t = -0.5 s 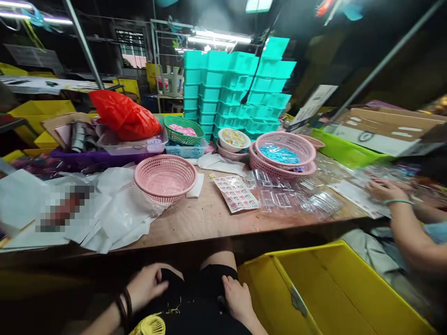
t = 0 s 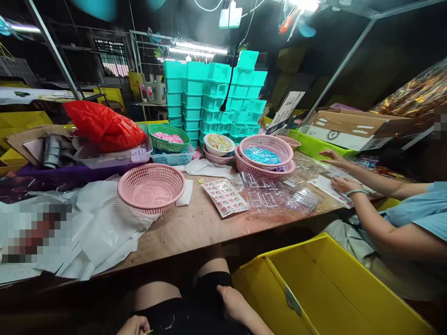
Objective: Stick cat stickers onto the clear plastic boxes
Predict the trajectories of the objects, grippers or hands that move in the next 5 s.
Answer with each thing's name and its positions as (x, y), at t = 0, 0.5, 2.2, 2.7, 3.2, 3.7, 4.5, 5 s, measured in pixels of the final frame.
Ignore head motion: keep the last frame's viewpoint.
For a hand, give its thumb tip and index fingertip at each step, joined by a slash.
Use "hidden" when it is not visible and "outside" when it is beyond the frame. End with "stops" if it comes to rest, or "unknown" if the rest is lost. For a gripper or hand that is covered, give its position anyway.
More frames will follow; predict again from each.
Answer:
cat sticker sheet: (225, 197) (225, 197) (223, 194) (202, 199) (194, 231) (189, 240) (191, 244) (174, 241)
right hand: (227, 308)/(216, 299) (222, 230)/(215, 226) (216, 201)/(218, 200) (211, 215)/(205, 206) (207, 212)/(208, 214) (205, 220)/(208, 224) (204, 228)/(194, 226) (222, 211)/(225, 213)

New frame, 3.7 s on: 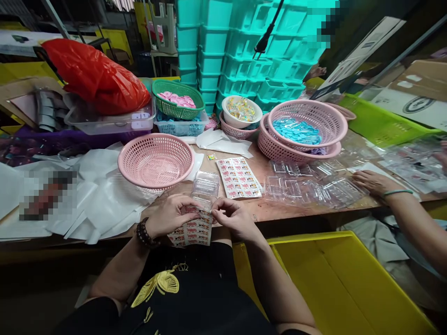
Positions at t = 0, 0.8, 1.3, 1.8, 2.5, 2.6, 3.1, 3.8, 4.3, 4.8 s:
cat sticker sheet: (191, 226) (193, 230) (176, 223) (187, 224) (187, 225) (187, 225) (188, 224) (186, 226) (191, 223) (201, 236)
left hand: (200, 213)/(202, 212) (201, 212)/(198, 219) (183, 204)/(181, 212) (189, 197)/(190, 183) (191, 199)/(191, 184) (191, 200)/(191, 184) (192, 201)/(193, 184) (197, 205)/(202, 189) (190, 220)/(183, 218) (197, 224)/(195, 224)
right hand: (210, 213)/(213, 215) (209, 218)/(197, 215) (234, 202)/(237, 203) (210, 185)/(214, 190) (210, 186)/(215, 190) (211, 186)/(215, 189) (211, 185)/(215, 190) (212, 192)/(222, 189) (199, 213)/(203, 206) (199, 220)/(199, 221)

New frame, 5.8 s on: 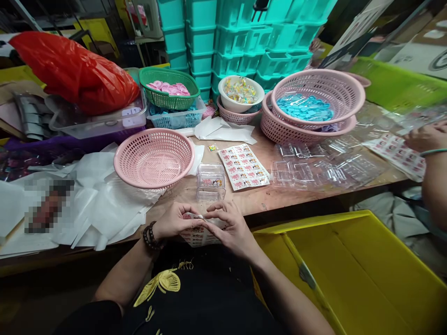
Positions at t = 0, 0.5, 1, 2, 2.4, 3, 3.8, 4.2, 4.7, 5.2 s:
cat sticker sheet: (203, 233) (207, 225) (210, 219) (195, 219) (195, 219) (197, 221) (193, 225) (182, 224) (202, 213) (212, 223)
clear plastic box: (211, 183) (211, 183) (211, 183) (211, 183) (211, 183) (211, 183) (219, 169) (209, 178) stops
left hand: (204, 222)/(201, 220) (205, 217)/(194, 224) (201, 212)/(196, 210) (203, 187)/(204, 173) (204, 188)/(205, 173) (210, 188)/(205, 171) (204, 195)/(204, 176) (188, 200)/(193, 187) (202, 212)/(193, 184) (210, 213)/(208, 204)
right hand: (206, 221)/(204, 220) (208, 226)/(200, 224) (205, 237)/(199, 237) (215, 164)/(224, 168) (214, 164)/(222, 168) (212, 165)/(221, 170) (213, 182)/(224, 169) (205, 190)/(202, 179) (206, 209)/(204, 185) (216, 211)/(215, 206)

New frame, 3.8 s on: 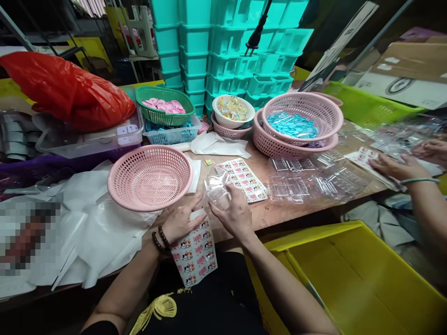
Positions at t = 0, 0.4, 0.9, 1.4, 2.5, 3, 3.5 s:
cat sticker sheet: (193, 249) (183, 253) (206, 240) (215, 249) (217, 271) (216, 250) (221, 250)
clear plastic box: (218, 187) (209, 198) stops
left hand: (203, 215)/(203, 193) (189, 224)/(193, 209) (205, 239)/(195, 208) (213, 238)/(210, 227) (206, 248)/(197, 248) (202, 246)/(205, 246) (206, 246)/(209, 248)
right hand: (212, 200)/(222, 186) (205, 209)/(200, 198) (210, 236)/(206, 208) (220, 237)/(218, 231) (251, 236)/(246, 234) (224, 206)/(228, 206) (223, 206)/(226, 207)

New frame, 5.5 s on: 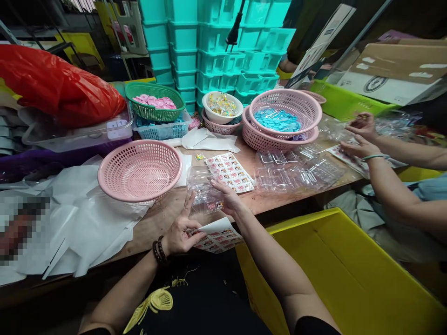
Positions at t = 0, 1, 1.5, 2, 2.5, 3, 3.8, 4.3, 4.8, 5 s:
cat sticker sheet: (218, 235) (219, 258) (222, 266) (195, 234) (205, 236) (202, 234) (203, 233) (197, 229) stops
clear plastic box: (206, 192) (234, 195) (208, 197) (203, 196) (203, 191) stops
left hand: (202, 232)/(204, 234) (204, 268)/(204, 271) (204, 272)/(209, 274) (193, 236)/(193, 230) (199, 226)/(196, 217) (195, 211)/(192, 223) (195, 218)/(199, 216) (198, 218)/(199, 217) stops
right hand: (210, 182)/(206, 176) (229, 184)/(209, 184) (216, 188)/(215, 177) (202, 187)/(203, 182) (199, 223)/(201, 223) (202, 210)/(200, 211) (210, 182)/(215, 186) (203, 179)/(209, 183) stops

